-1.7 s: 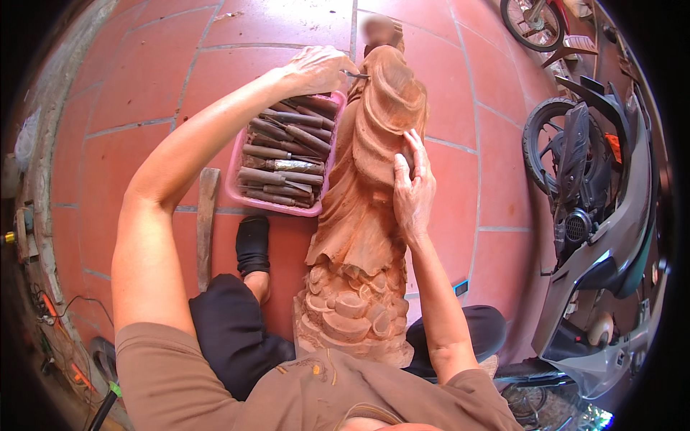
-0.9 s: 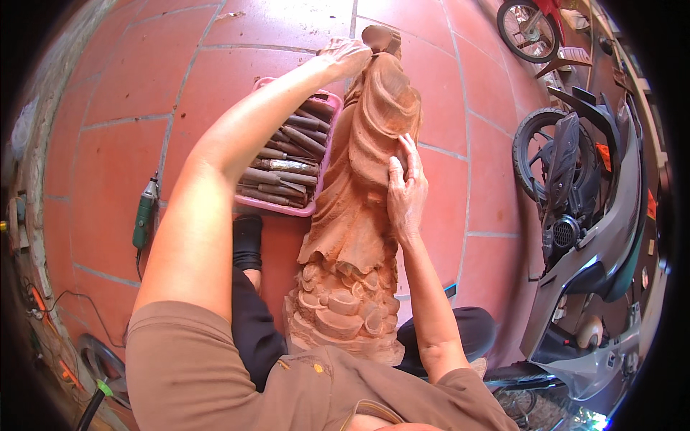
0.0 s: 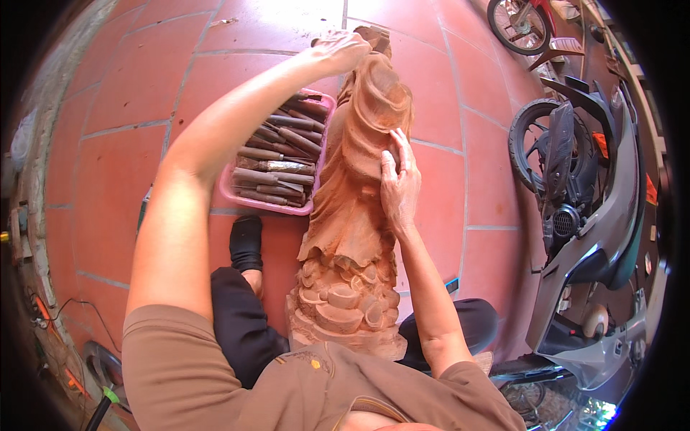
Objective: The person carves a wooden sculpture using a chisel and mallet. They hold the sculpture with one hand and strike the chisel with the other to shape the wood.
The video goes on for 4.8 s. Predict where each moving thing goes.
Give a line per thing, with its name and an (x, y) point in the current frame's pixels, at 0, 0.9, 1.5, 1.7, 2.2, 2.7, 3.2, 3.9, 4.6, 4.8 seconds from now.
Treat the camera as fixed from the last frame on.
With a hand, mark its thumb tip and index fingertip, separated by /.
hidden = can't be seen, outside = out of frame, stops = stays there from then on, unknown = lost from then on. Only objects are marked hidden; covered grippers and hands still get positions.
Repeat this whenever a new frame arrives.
wood-handled chisel: (340, 46) (342, 81) (341, 59) (348, 76) (313, 128) (323, 133) (342, 139) (357, 135) (400, 126) (400, 126)
carved wooden statue: (354, 194) (364, 200) (360, 199) (360, 202) (360, 205) (358, 206) stops
left hand: (358, 53)/(366, 52) (352, 88)/(369, 84) (360, 68)/(365, 64) (361, 86)/(363, 81) (329, 140)/(341, 131) (333, 142)/(336, 137) (347, 153)/(353, 147) (356, 148)/(354, 147) (389, 146)/(389, 136) (390, 145)/(394, 135)
right hand: (384, 154)/(394, 132) (389, 159)/(399, 139) (387, 158)/(397, 137) (395, 161)/(403, 139) (402, 160)/(406, 139) (402, 154)/(403, 135) (403, 159)/(406, 135) (402, 160)/(410, 134) (392, 149)/(401, 136) (384, 150)/(390, 143)

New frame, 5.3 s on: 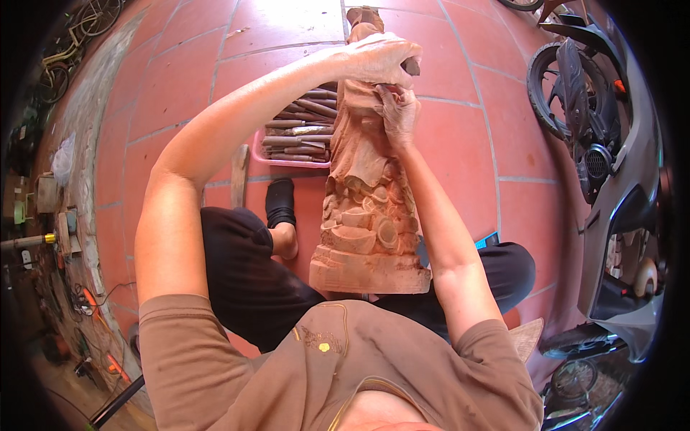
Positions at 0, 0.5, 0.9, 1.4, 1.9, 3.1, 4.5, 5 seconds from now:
wood-handled chisel: (409, 69) (360, 65) (353, 52) (355, 75) (286, 113) (270, 113) (303, 230) (304, 220)
carved wooden statue: (368, 150) (366, 150) (365, 150) (364, 143) (375, 155) (369, 170) (360, 171) (359, 171)
left hand: (405, 83)/(406, 63) (373, 85)/(373, 83) (366, 72)/(362, 71) (371, 70)/(369, 69) (305, 104)/(304, 101) (291, 105)/(288, 104) (328, 238)/(315, 222) (333, 227)/(323, 218)
right hand: (378, 87)/(382, 83) (397, 93)/(386, 81) (400, 96)/(391, 80) (378, 82)/(374, 71) (366, 177)/(364, 151) (366, 287)/(353, 253) (384, 231)/(380, 214) (370, 246)/(368, 224)

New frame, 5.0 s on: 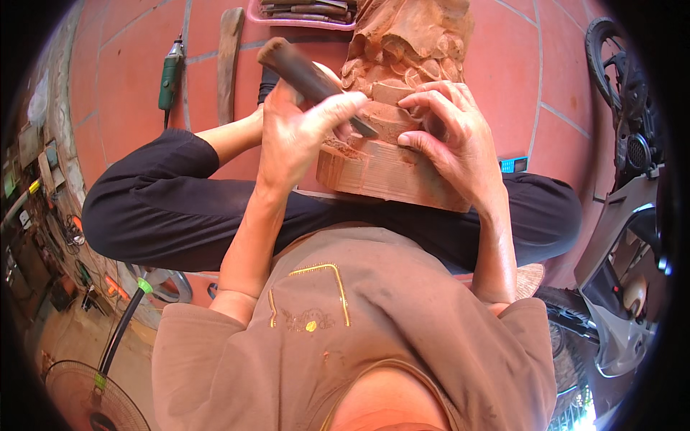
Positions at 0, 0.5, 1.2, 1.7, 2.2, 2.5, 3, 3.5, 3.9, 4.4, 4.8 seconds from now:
wood-handled chisel: (318, 88) (320, 90) (292, 95) (286, 89) (281, 87) (273, 80) (284, 85) (297, 83) (273, 75) stops
carved wooden statue: (408, 34) (409, 32) (403, 30) (391, 26) (397, 22) (397, 25) (397, 22) (401, 26) (403, 29) (407, 25) (409, 29)
left hand: (361, 102)/(346, 88) (349, 98)/(337, 91) (316, 93)/(316, 99) (316, 87)/(311, 90) (310, 82)/(306, 86) (307, 76)/(300, 81) (312, 84)/(303, 89) (340, 81)/(331, 90) (308, 67)/(301, 75) (308, 72)/(305, 82) (313, 67)/(306, 77)
right hand: (407, 138)/(410, 107) (417, 135)/(412, 110) (416, 131)/(411, 109) (417, 130)/(410, 104) (415, 131)/(411, 105) (393, 137)/(403, 110) (401, 105)/(406, 94) (403, 132)/(410, 115) (399, 139)/(409, 114) (396, 134)/(405, 109) (420, 83)/(417, 85)

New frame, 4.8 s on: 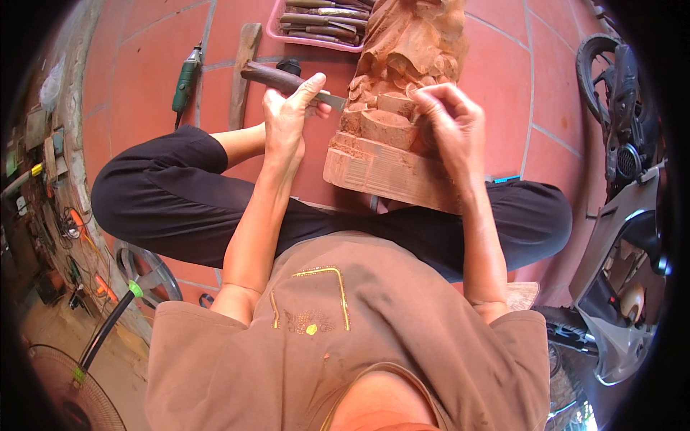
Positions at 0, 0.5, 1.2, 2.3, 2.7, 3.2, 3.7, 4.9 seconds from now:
wood-handled chisel: (292, 85) (328, 113) (337, 184) (310, 163) (308, 159) (311, 156) (337, 179) (360, 195)
carved wooden statue: (411, 48) (415, 57) (427, 66) (427, 66) (429, 64) (430, 65) (434, 66) (442, 73)
left hand: (325, 78)/(318, 87) (375, 126)/(360, 118) (371, 169)/(366, 157) (353, 146)/(347, 145) (344, 144)/(342, 141) (353, 140)/(349, 136) (372, 153)/(368, 150) (387, 166)/(389, 163)
right hand: (419, 96)/(416, 98) (436, 105)/(430, 99) (426, 125)/(425, 115) (433, 125)/(429, 115) (433, 122)/(430, 112) (432, 121)/(428, 110) (438, 122)/(433, 112) (449, 146)/(444, 126)

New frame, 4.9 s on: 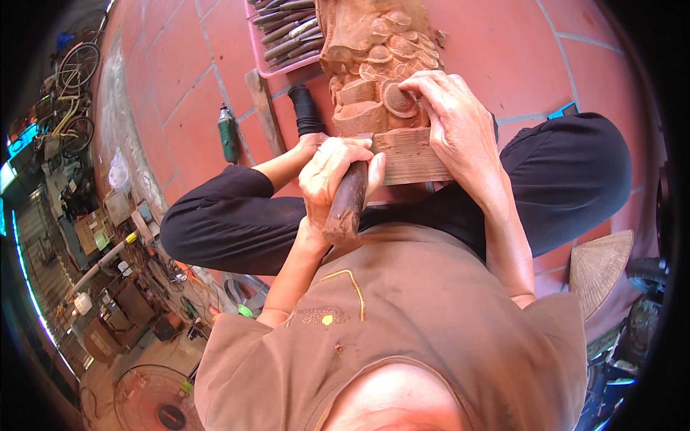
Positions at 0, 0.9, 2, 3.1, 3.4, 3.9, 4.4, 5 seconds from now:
wood-handled chisel: (350, 192) (347, 189) (370, 178) (363, 182) (380, 186) (325, 177) (316, 164) (325, 187)
left hand: (374, 154)/(365, 153) (374, 158)/(367, 158) (385, 146)/(381, 142) (383, 152)/(380, 151) (389, 149)/(384, 147) (362, 148)/(351, 146) (362, 141)/(350, 133) (352, 158)/(347, 157)
right hand: (431, 105)/(412, 88) (427, 113)/(412, 94) (422, 121)/(408, 94) (423, 124)/(409, 93) stops

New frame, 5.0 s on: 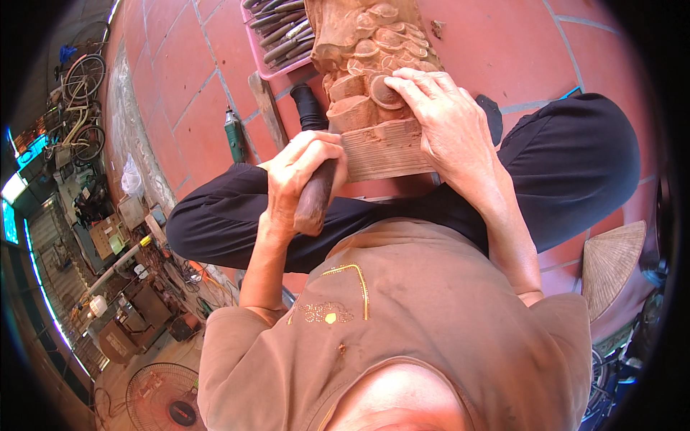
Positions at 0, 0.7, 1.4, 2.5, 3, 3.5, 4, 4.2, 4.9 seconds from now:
wood-handled chisel: (319, 183) (301, 174) (317, 170) (338, 161) (343, 171) (325, 156) (372, 159) (340, 153) (306, 151)
left hand: (345, 153)/(338, 152) (344, 152)/(335, 143) (352, 156)/(344, 147) (369, 142)/(362, 132) (373, 150)/(368, 139) (344, 141)/(346, 132) (376, 155)/(387, 133) (352, 141)/(358, 129) (338, 143)/(336, 132)
right hand: (418, 118)/(396, 82) (397, 134)/(395, 80) (397, 133)/(394, 82) (397, 136)/(393, 80) (398, 135)/(392, 80) (396, 138)/(392, 80) (401, 127)/(395, 83) (398, 133)/(392, 80) (395, 135)/(391, 79)

